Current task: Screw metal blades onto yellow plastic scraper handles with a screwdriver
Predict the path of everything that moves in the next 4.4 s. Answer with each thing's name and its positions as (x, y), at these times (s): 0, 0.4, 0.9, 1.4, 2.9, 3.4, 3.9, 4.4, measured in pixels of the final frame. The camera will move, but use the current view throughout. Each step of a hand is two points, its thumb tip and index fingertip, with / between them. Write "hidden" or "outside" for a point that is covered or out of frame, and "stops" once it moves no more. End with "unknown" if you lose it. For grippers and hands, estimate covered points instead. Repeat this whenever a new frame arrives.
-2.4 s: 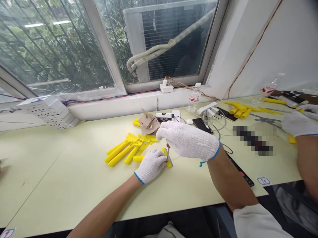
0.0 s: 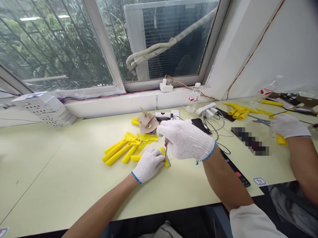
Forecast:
red-handled screwdriver: (166, 143) (167, 144) (166, 143) (166, 143) (167, 145) (166, 145) (167, 150) (176, 142)
left hand: (163, 161)/(166, 161) (163, 161)/(166, 160) (163, 161)/(166, 160) (163, 161)/(166, 160) (163, 161)/(165, 161) (163, 161)/(165, 161) (162, 161)/(165, 161) (155, 160)/(165, 160)
right hand: (161, 142)/(163, 135) (161, 140)/(160, 138) (162, 141)/(158, 139) (164, 140)/(157, 141) (165, 139)/(159, 143) (161, 143)/(158, 139) (163, 137)/(161, 136) (167, 131)/(171, 133)

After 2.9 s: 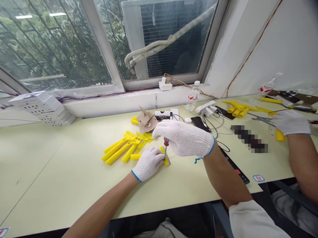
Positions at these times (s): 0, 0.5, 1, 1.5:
red-handled screwdriver: (166, 143) (165, 144) (166, 149) (176, 140)
left hand: (163, 159)/(164, 160) (163, 159)/(164, 160) (162, 160)/(164, 160) (155, 158)/(164, 159)
right hand: (165, 137)/(159, 142) (160, 142)/(158, 138) (163, 136)/(161, 135) (167, 130)/(170, 132)

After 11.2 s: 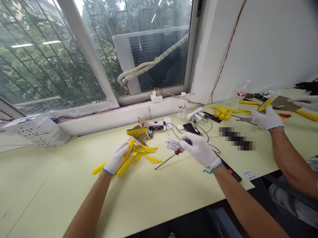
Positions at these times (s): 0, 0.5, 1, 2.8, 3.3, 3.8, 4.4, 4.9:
red-handled screwdriver: hidden (180, 174) (176, 174) (176, 174) (176, 173) (197, 174) (173, 142) (169, 146)
yellow scraper with metal blade: (132, 141) (146, 155) (154, 158) (169, 160) (153, 163) (156, 166) (161, 170) (164, 174)
cardboard packaging card: (140, 137) (153, 154) (161, 160) (135, 134) stops
left hand: (130, 145)/(134, 149) (144, 159)/(147, 163) (151, 162)/(149, 170) (151, 162)/(154, 146) (148, 168)/(153, 158) (152, 171)/(157, 166) (158, 173)/(161, 166) (161, 178)/(163, 169)

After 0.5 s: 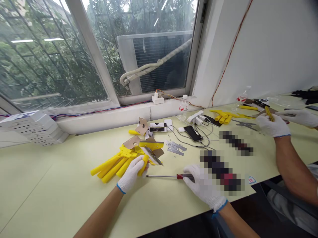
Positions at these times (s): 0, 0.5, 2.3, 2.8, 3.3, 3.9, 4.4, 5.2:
red-handled screwdriver: (179, 177) (177, 176) (177, 176) (177, 175) (198, 177) (176, 144) (171, 147) (165, 152)
yellow scraper with metal blade: (146, 156) (155, 159) (170, 161) (153, 164) (156, 168) (161, 171) (163, 176) (164, 177)
cardboard packaging card: (154, 155) (162, 162) (136, 134) stops
left hand: (145, 159)/(147, 164) (151, 163)/(150, 171) (152, 163)/(155, 147) (148, 169)/(153, 159) (152, 173)/(157, 168) (158, 174)/(161, 168) (161, 180)/(163, 171) (161, 179)/(162, 172)
right hand: (274, 110)/(270, 123) (172, 145)/(173, 143) (170, 149)/(169, 149) (178, 162)/(177, 162) (204, 171)/(201, 168) (178, 131)/(179, 123) (169, 133)/(171, 128) (164, 144)/(162, 141)

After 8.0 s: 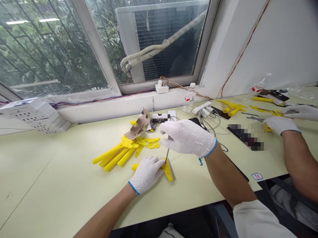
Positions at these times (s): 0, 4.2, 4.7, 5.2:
red-handled screwdriver: (168, 148) (166, 144) (163, 144) (161, 143)
right hand: (163, 141)/(164, 133) (177, 126)/(174, 138) unknown

